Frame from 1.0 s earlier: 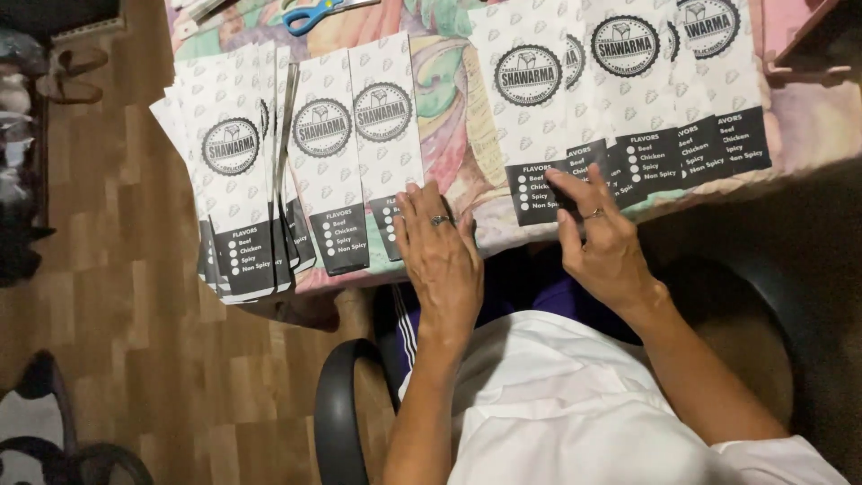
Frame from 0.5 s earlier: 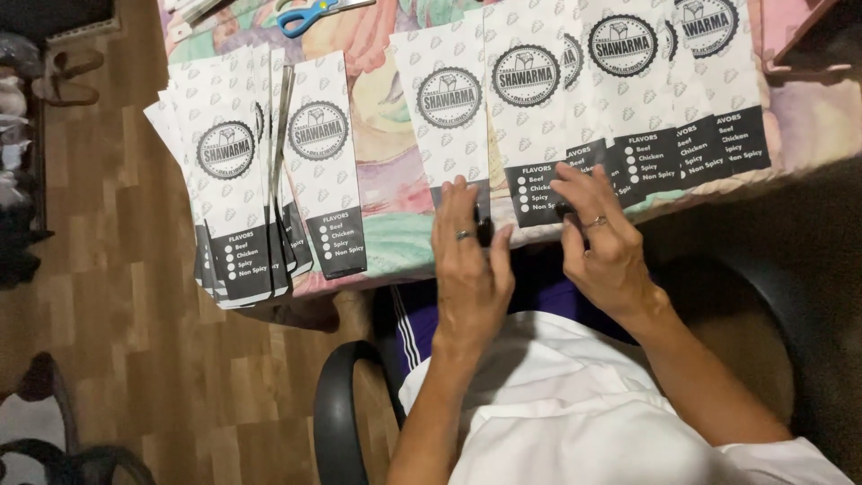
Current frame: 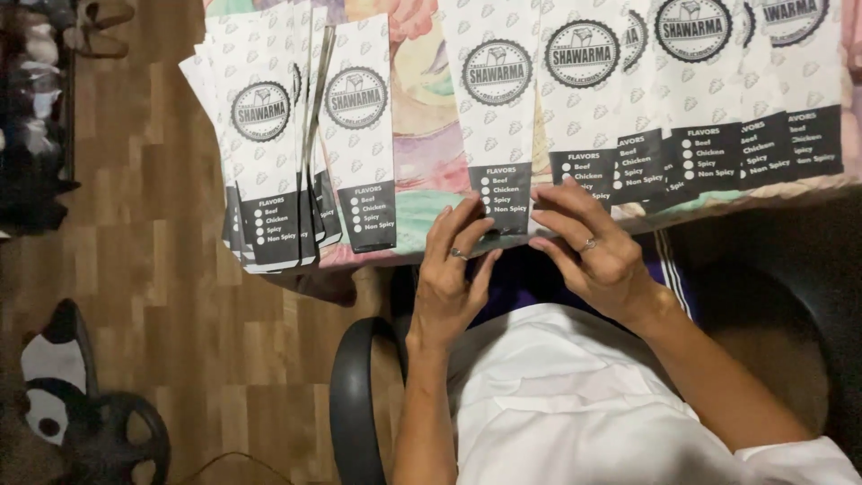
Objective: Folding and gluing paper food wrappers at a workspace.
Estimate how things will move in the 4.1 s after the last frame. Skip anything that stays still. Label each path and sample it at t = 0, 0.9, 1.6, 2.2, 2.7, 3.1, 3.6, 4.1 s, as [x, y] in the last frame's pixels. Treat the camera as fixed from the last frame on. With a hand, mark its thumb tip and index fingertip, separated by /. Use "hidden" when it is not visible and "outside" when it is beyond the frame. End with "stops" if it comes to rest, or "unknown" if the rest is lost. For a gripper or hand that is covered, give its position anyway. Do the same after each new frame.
white and black shawarma paper wrapper: [497, 110] [495, 111] [494, 113] [496, 111] [495, 112] [499, 114] [559, 102] [574, 99]
white and black shawarma paper wrapper: [360, 133] [360, 133] [360, 133] [360, 133] [360, 133] [360, 133] [366, 135] [483, 113]
left hand: [502, 247]/[492, 218] [498, 238]/[498, 232] [497, 224]/[485, 231] [487, 220]/[482, 209] [499, 218]/[476, 204] [479, 226]/[484, 208] [451, 198]/[405, 175] [542, 217]/[502, 170]
right hand: [526, 236]/[528, 214] [526, 231]/[525, 229] [521, 217]/[535, 226] [508, 213]/[525, 202] [526, 210]/[522, 197] [514, 216]/[514, 199] [564, 212]/[565, 189] [562, 214]/[556, 194]

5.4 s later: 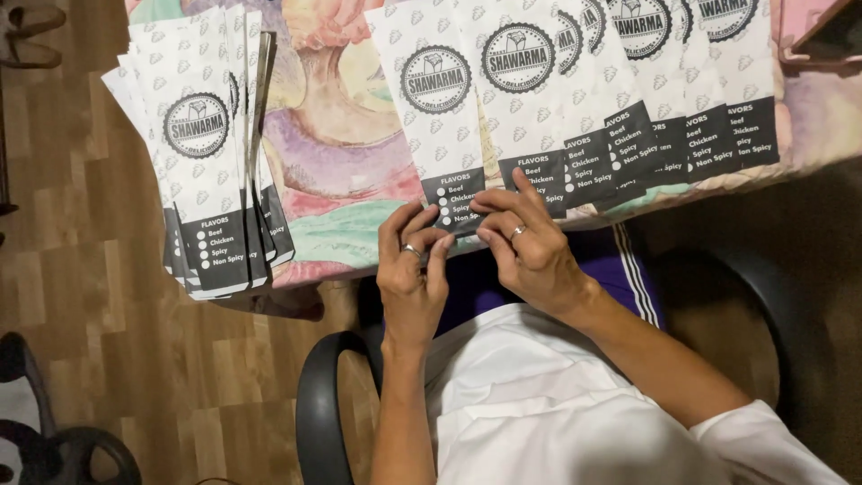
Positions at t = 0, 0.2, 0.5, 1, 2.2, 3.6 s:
left hand: [447, 234]/[445, 239] [451, 229]/[439, 238] [451, 229]/[432, 235] [460, 222]/[429, 210] [441, 226]/[410, 214] [424, 233]/[414, 218]
right hand: [477, 223]/[483, 227] [474, 222]/[486, 231] [456, 219]/[472, 209] [475, 216]/[471, 213] stops

